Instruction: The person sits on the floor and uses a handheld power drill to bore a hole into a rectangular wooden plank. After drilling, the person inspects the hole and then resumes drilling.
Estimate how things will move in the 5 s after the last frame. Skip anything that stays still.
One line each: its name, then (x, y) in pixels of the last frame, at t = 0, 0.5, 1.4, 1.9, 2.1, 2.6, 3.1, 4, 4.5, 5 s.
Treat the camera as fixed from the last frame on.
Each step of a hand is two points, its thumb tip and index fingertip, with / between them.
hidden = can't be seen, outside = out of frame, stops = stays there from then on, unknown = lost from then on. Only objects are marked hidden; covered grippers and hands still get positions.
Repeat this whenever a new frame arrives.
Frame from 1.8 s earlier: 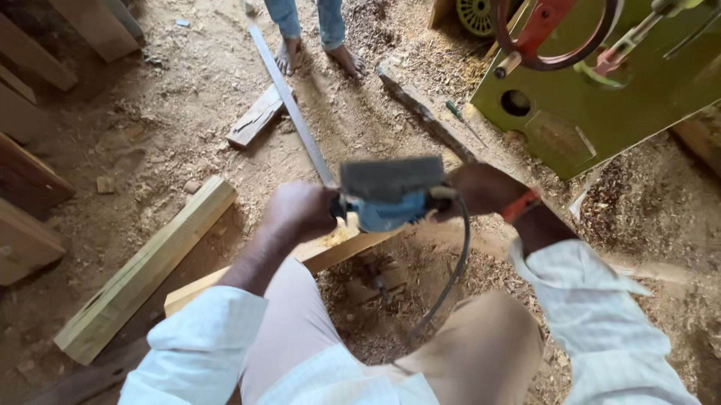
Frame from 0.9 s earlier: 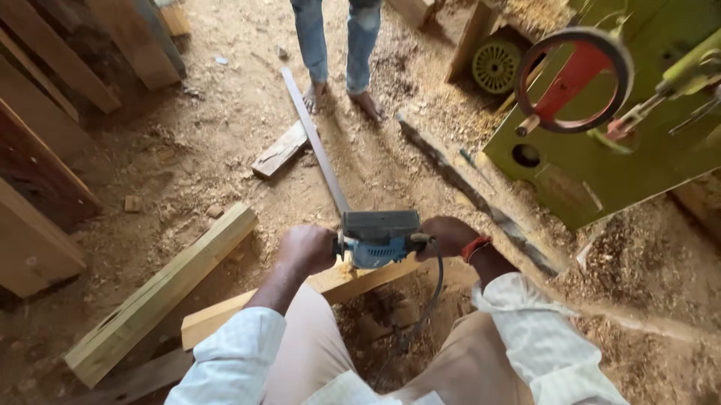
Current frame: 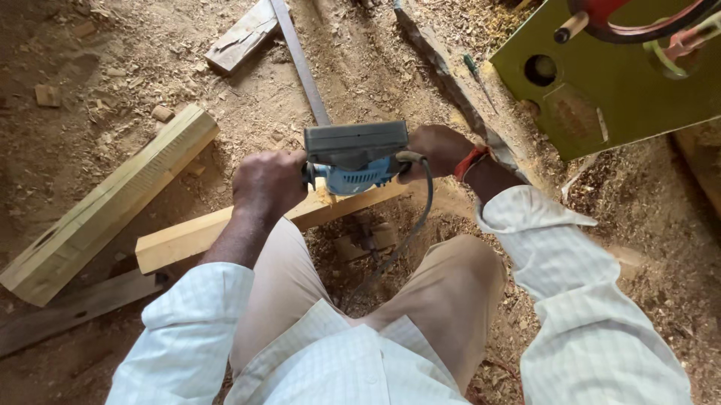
blue and grey power drill: (356, 165) (362, 164) (366, 167) (369, 164) (370, 164) (372, 166) (371, 162) (361, 159) (365, 160) (369, 163)
right hand: (405, 183)/(400, 167) (404, 177)/(399, 154) (407, 181)/(403, 158) (407, 179)/(405, 156) (409, 178)/(407, 157) (410, 180)/(411, 156) (407, 175)/(407, 156) (401, 171)/(396, 148) (403, 173)/(398, 149) (405, 174)/(398, 155)

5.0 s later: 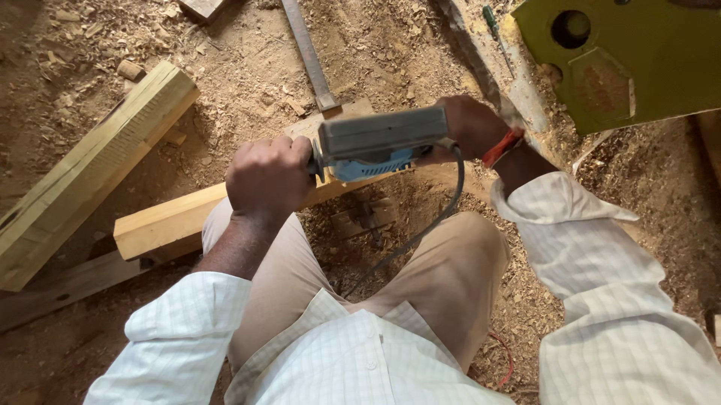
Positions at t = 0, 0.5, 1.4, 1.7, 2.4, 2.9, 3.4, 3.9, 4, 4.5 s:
right hand: (418, 163)/(411, 140) (421, 165)/(419, 144) (420, 168)/(425, 144) (422, 167)/(429, 141) (422, 167)/(430, 138) (421, 164)/(429, 138) (421, 165)/(427, 139) (417, 162)/(419, 143) stops

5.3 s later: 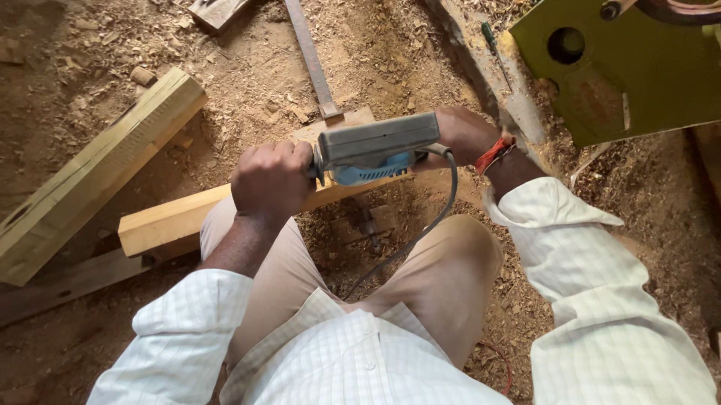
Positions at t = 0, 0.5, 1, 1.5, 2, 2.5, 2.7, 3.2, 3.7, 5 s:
blue and grey power drill: (375, 154) (373, 144) (379, 155) (378, 165) (386, 160) (370, 165) (374, 163) (375, 165) (355, 169) (377, 147)
left hand: (298, 157)/(297, 163) (304, 150)/(299, 157) (311, 168)/(308, 172) (314, 176)/(312, 181) (316, 179)/(313, 177) (308, 173)/(297, 184) (313, 169)/(299, 180) (314, 174)/(301, 179) (304, 177)/(301, 176) (311, 141)/(311, 138)
right hand: (414, 169)/(404, 141) (414, 162)/(409, 140) (421, 171)/(420, 153) (425, 175)/(424, 157) (426, 171)/(416, 150) (423, 173)/(419, 155) (423, 174)/(418, 156) (424, 177)/(415, 157) (417, 160)/(421, 159) (415, 154)/(419, 145)

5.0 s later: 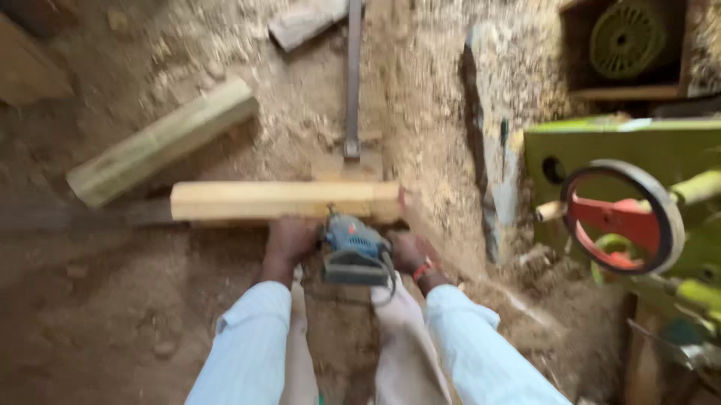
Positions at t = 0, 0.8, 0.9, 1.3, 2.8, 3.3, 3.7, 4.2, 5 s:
blue and grey power drill: (355, 245) (349, 273) (351, 276) (350, 263) (331, 265) (324, 258) (329, 256) (326, 256) (309, 249)
left hand: (313, 234)/(314, 230) (307, 280)/(310, 281) (306, 278)/(310, 279) (307, 267)/(310, 268) (316, 232)/(311, 232) (311, 222)/(304, 223) (319, 219)/(310, 219) (321, 220)/(312, 220) (321, 210)/(311, 205)
right hand: (379, 254)/(386, 246) (379, 266)/(384, 252) (379, 266)/(385, 251) (377, 262)/(382, 246) (354, 291)/(356, 292) (346, 290)/(345, 290) (354, 287)/(351, 289) (353, 291)/(349, 292) (323, 286)/(315, 290)

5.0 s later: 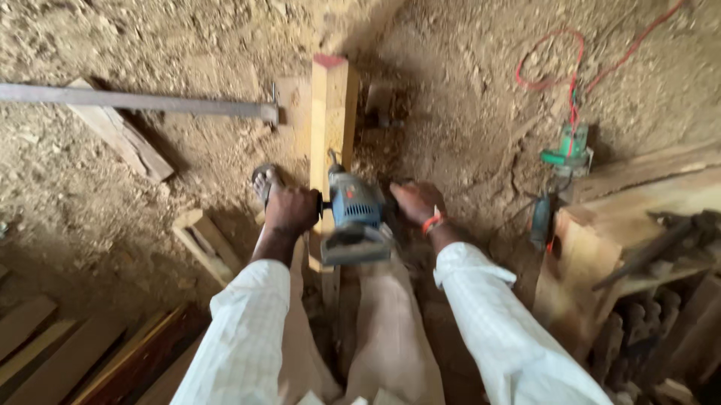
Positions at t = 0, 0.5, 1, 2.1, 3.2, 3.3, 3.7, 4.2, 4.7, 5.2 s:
left hand: (313, 204)/(308, 211) (313, 195)/(302, 199) (319, 188)/(310, 193) (327, 194)/(315, 197) (328, 195)/(315, 200) (328, 196)/(316, 199) (326, 192)/(313, 197) (327, 193)/(316, 196) (323, 190)/(310, 194) (321, 195)/(311, 197)
right hand: (397, 194)/(401, 199) (398, 205)/(395, 196) (396, 201)/(401, 199) (395, 209)/(403, 207) (393, 212)/(401, 208) stops

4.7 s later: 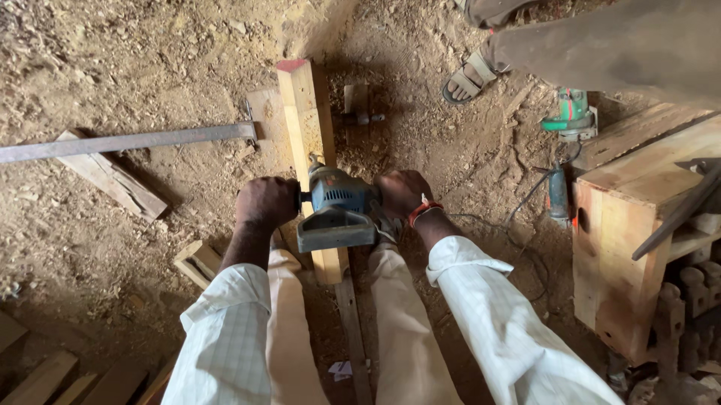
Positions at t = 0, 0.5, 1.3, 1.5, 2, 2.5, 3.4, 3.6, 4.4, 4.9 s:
left hand: (296, 192)/(285, 200) (294, 197)/(286, 202) (297, 191)/(289, 196) (297, 199)/(290, 202) (295, 207)/(293, 212) (294, 204)/(289, 206) (293, 192)/(281, 200) (293, 190)/(279, 199) (293, 196)/(282, 203) (287, 199)/(278, 205)
right hand: (373, 199)/(383, 193) (372, 204)/(378, 196) (376, 203)/(382, 198) (372, 181)/(379, 182) (385, 186)/(384, 186) (376, 183)/(384, 190) (373, 199)/(379, 192) (372, 192)/(380, 185) (380, 201)/(380, 193) (369, 205)/(375, 201)

